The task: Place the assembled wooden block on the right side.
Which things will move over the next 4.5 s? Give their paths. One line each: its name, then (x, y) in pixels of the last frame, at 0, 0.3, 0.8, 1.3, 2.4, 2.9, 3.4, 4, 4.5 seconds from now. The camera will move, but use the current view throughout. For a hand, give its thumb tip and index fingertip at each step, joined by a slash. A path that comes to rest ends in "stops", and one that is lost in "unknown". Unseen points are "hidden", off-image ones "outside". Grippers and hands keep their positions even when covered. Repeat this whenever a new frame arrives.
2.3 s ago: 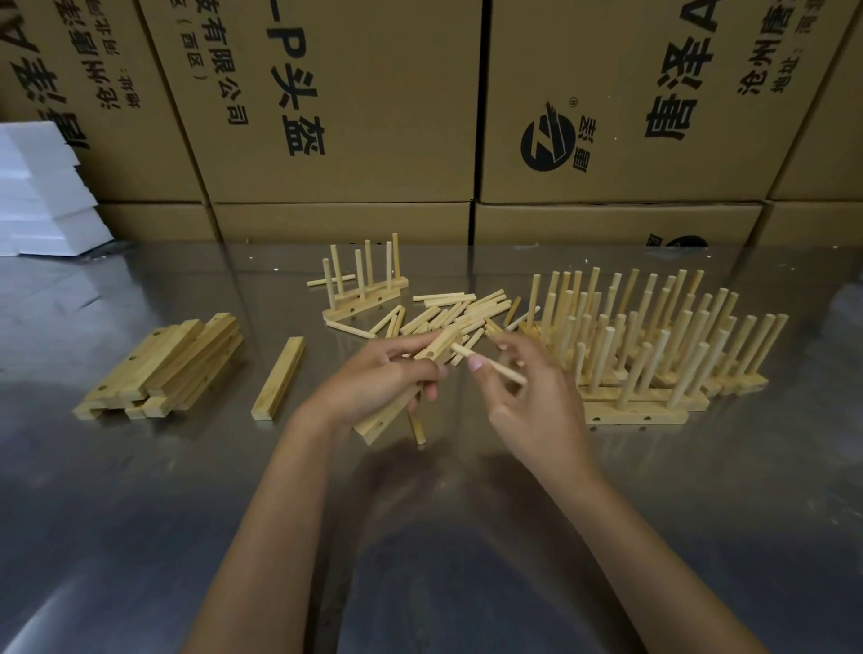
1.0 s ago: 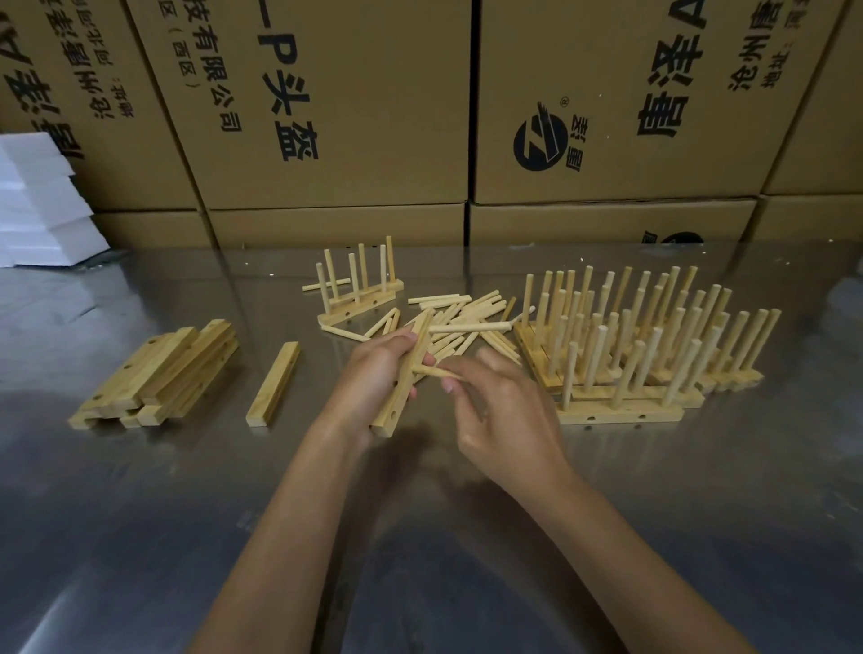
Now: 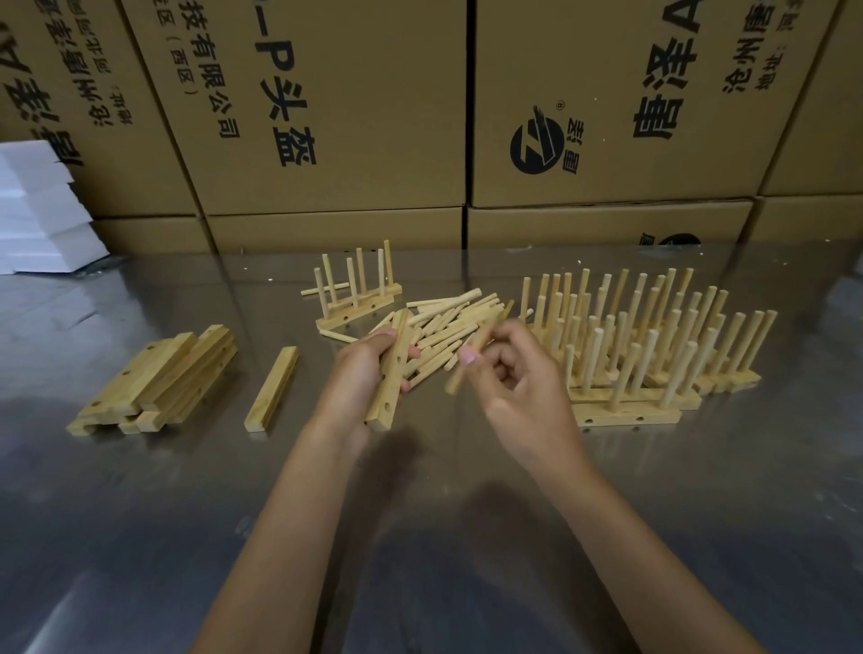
wooden block with holes: (390, 371) (414, 375) (420, 379) (422, 382) (421, 379) (317, 369) (335, 371) (361, 365) (378, 368)
wooden stick: (445, 306) (481, 318) (485, 325) (485, 331) (479, 323) (334, 298) (360, 302) (401, 296) (423, 305)
wooden stick: (471, 355) (469, 361) (476, 368) (478, 375) (476, 369) (345, 325) (369, 328) (405, 334) (425, 347)
wooden stick: hidden hidden hidden hidden hidden (343, 413) (391, 421) (398, 393) (405, 403)
left hand: (392, 331)/(410, 326) (422, 335)/(440, 330) (425, 338)/(448, 335) (425, 342)/(440, 335) (419, 338)/(437, 329) (308, 344)/(320, 331) (328, 341)/(346, 337) (356, 331)/(373, 324) (369, 330)/(388, 321)
right hand: (461, 352)/(467, 353) (458, 361)/(453, 359) (461, 364)/(459, 364) (464, 369)/(461, 368) (466, 364)/(458, 365) (358, 449)/(343, 402) (414, 421)/(414, 419) (419, 398)/(403, 383) (433, 401)/(406, 390)

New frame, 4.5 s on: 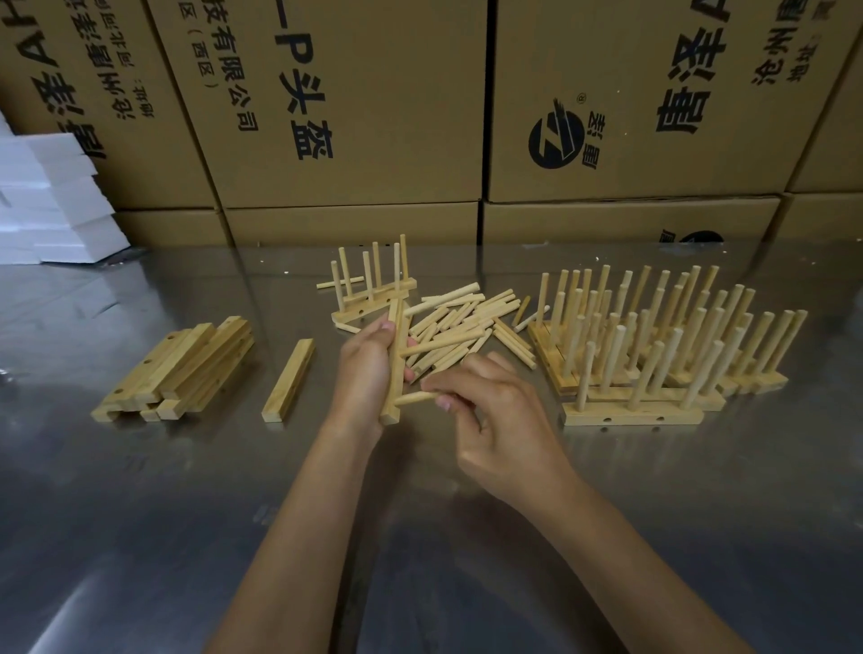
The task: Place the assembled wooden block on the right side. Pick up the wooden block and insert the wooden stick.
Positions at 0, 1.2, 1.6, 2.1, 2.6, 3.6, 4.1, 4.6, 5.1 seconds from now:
wooden block with holes: (395, 361) (393, 347) (437, 338) (477, 392) (613, 426) stops
wooden block with holes: (289, 380) (289, 380) (289, 380) (289, 380) (289, 380) (290, 365) (287, 377) (296, 388) (324, 396)
wooden stick: (441, 299) (409, 281) (436, 267) (429, 323) (564, 374) (561, 385) stops
wooden stick: (442, 341) (438, 313) (478, 299) (487, 337) (622, 377) (618, 385) stops
wooden stick: (425, 396) (462, 350) (522, 330) (546, 352) (682, 382) (680, 390) stops
wooden stick: hidden hidden hidden hidden hidden hidden (364, 398) (388, 406) (403, 402)
wooden stick: hidden hidden hidden hidden hidden hidden (353, 398) (375, 402) (390, 410)
wooden stick: hidden hidden hidden hidden (366, 417) (363, 423) (423, 402) hidden hidden
left hand: (386, 323)/(404, 315) (377, 317)/(371, 299) (422, 322)/(404, 302) (426, 391)/(410, 368) (567, 436)/(540, 413) (304, 381)/(278, 339) (275, 338)/(291, 334) (291, 343)/(308, 349) (327, 347)/(343, 357)
right hand: (451, 395)/(424, 384) (450, 364)/(500, 316) (470, 360)/(464, 370) (512, 452)/(559, 503) outside (385, 440)/(352, 414) (414, 409)/(416, 388) (367, 422)/(385, 414) (399, 414)/(410, 395)

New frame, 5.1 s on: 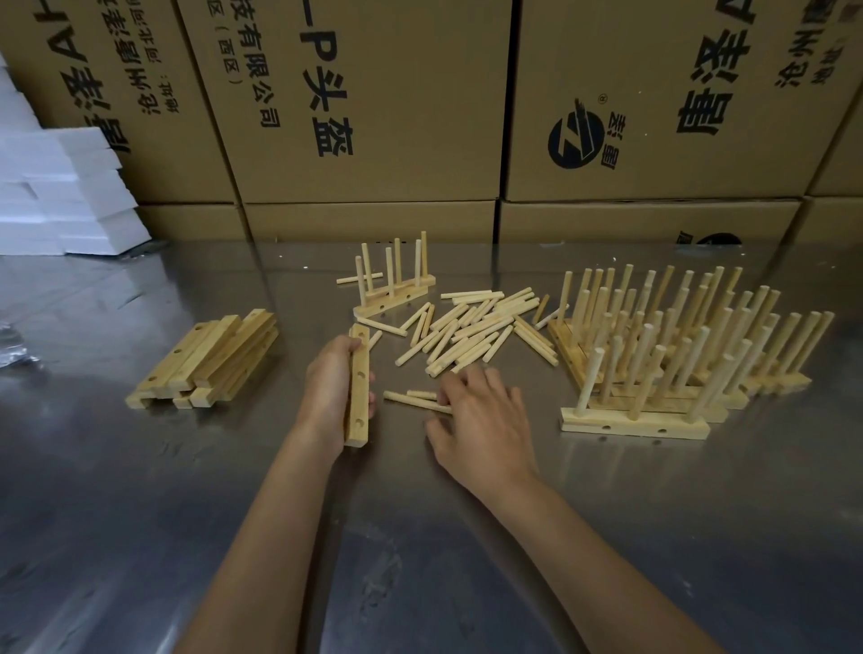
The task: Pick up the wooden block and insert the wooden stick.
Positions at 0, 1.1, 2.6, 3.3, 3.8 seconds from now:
wooden block with holes: (359, 386) (408, 401) (397, 396) (406, 410) (417, 415)
wooden stick: (429, 395) (461, 365) (494, 348) (475, 355) (478, 364)
wooden stick: (418, 402) (457, 395) stops
left hand: (356, 339)/(370, 350) (429, 351)/(449, 338) (409, 349)/(431, 338) (426, 362)/(449, 359) (430, 368)/(456, 366)
right hand: (427, 406)/(437, 388) (470, 368)/(461, 371) (483, 344)/(481, 348) (466, 357)/(463, 352) (470, 364)/(468, 362)

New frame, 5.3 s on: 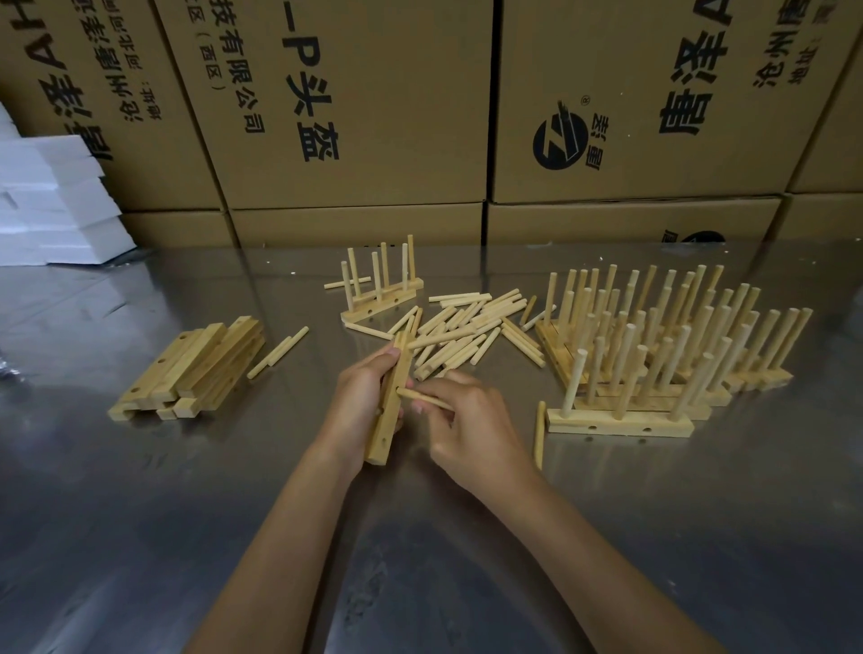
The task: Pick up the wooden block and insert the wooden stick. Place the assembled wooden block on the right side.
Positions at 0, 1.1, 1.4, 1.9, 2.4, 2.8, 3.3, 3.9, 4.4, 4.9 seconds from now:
wooden block with holes: (390, 398) (354, 394) (348, 392) (355, 390) (360, 390) (363, 394) (366, 389) (366, 386) (349, 359) (327, 322)
wooden block with holes: hidden hidden hidden hidden hidden hidden hidden (222, 367) (222, 367) (226, 402)
wooden stick: (446, 336) (379, 328) (370, 324) (382, 322) (388, 322) (393, 326) (393, 321) (359, 321) (319, 307) (308, 284)
wooden stick: (429, 401) (391, 365) (383, 361) (393, 360) (399, 362) (403, 372) (403, 365) (380, 349) (336, 324) (321, 295)
wooden stick: hidden (448, 368) (434, 369) (461, 405) (395, 421) (392, 429) (399, 418) (400, 384) (352, 348) (331, 307)
wooden stick: (268, 359) (268, 359) (268, 359) (268, 359) (268, 359) (268, 359) (268, 359) (268, 359) (268, 359) (258, 339)
left hand: (397, 349)/(418, 343) (338, 349)/(346, 344) (329, 349)/(335, 345) (338, 346)/(346, 339) (346, 346)/(357, 334) (350, 351)/(359, 337) (351, 348)/(365, 337) (337, 362)/(349, 350) (271, 365)/(233, 327) (258, 382)/(240, 364)
right hand: (417, 401)/(400, 383) (460, 378)/(455, 343) (426, 398)/(430, 368) (465, 412)/(473, 405) (397, 422)/(379, 413) (397, 422)/(379, 428) (395, 416)/(387, 397) (376, 427)/(398, 446) (353, 375)/(370, 385) (324, 349)/(325, 330)

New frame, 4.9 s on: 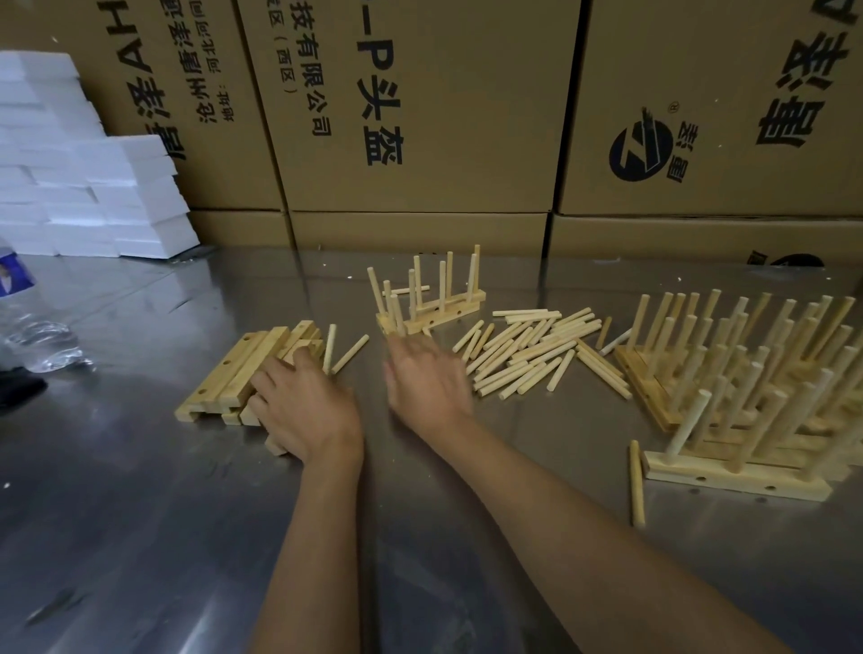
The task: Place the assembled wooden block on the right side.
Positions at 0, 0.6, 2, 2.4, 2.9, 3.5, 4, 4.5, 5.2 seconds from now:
wooden block with holes: (290, 411) (299, 411) (471, 442) (475, 450) (480, 449) (409, 409) (457, 424) (477, 435) (474, 430)
wooden stick: (329, 349) hidden (552, 413) (550, 417) (553, 418) (452, 337) (523, 364) (544, 379) (539, 370)
wooden stick: (349, 355) (367, 358) hidden hidden hidden (486, 438) (504, 426) (514, 430) (527, 423)
left hand: (322, 392)/(305, 373) (332, 389)/(307, 386) (501, 397)/(524, 381) (514, 405)/(531, 384) (518, 408)/(540, 385) (412, 357)/(427, 345) (471, 369)/(498, 367) (489, 384)/(510, 373) (481, 377)/(502, 369)
right hand: (391, 362)/(393, 342) (364, 393)/(356, 376) (559, 416)/(541, 403) (556, 421)/(539, 420) (558, 418)/(538, 415) (478, 463)/(485, 454) (513, 435)/(494, 418) (535, 439)/(503, 419) (524, 423)/(521, 377)

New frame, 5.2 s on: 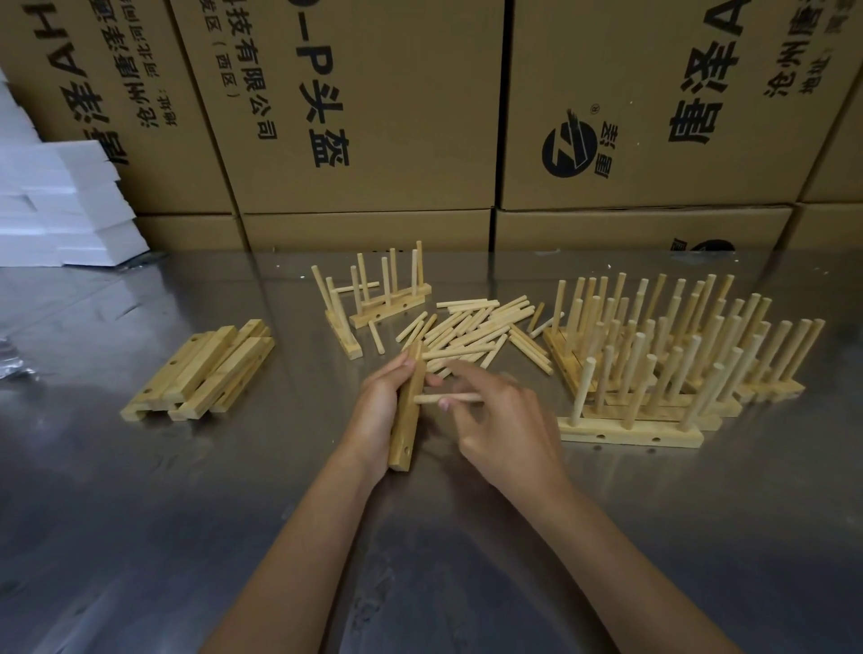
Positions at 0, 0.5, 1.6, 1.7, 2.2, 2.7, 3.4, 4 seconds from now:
wooden block with holes: (407, 409) (362, 391) (365, 393) (365, 394) (376, 396) (377, 387) (344, 381) (350, 340)
wooden stick: (458, 351) (377, 321) (390, 326) (392, 326) (414, 333) (387, 316) (317, 329) (335, 299)
wooden stick: (449, 398) (383, 359) (394, 360) (396, 362) (413, 377) (392, 354) (336, 347) (347, 319)
wooden stick: hidden hidden (412, 414) (392, 427) (378, 434) (393, 404) (358, 369) hidden
left hand: (412, 361)/(433, 353) (358, 354)/(375, 345) (365, 352)/(382, 350) (366, 351)/(385, 355) (374, 353)/(388, 345) (370, 349)/(394, 336) (280, 386)/(262, 362) (275, 387)/(251, 367)
right hand: (445, 398)/(442, 357) (436, 395)/(439, 350) (420, 419)/(412, 415) (397, 434)/(379, 425) (405, 437)/(381, 433) (371, 426)/(390, 411) (359, 408)/(373, 417) (351, 335)/(373, 343)

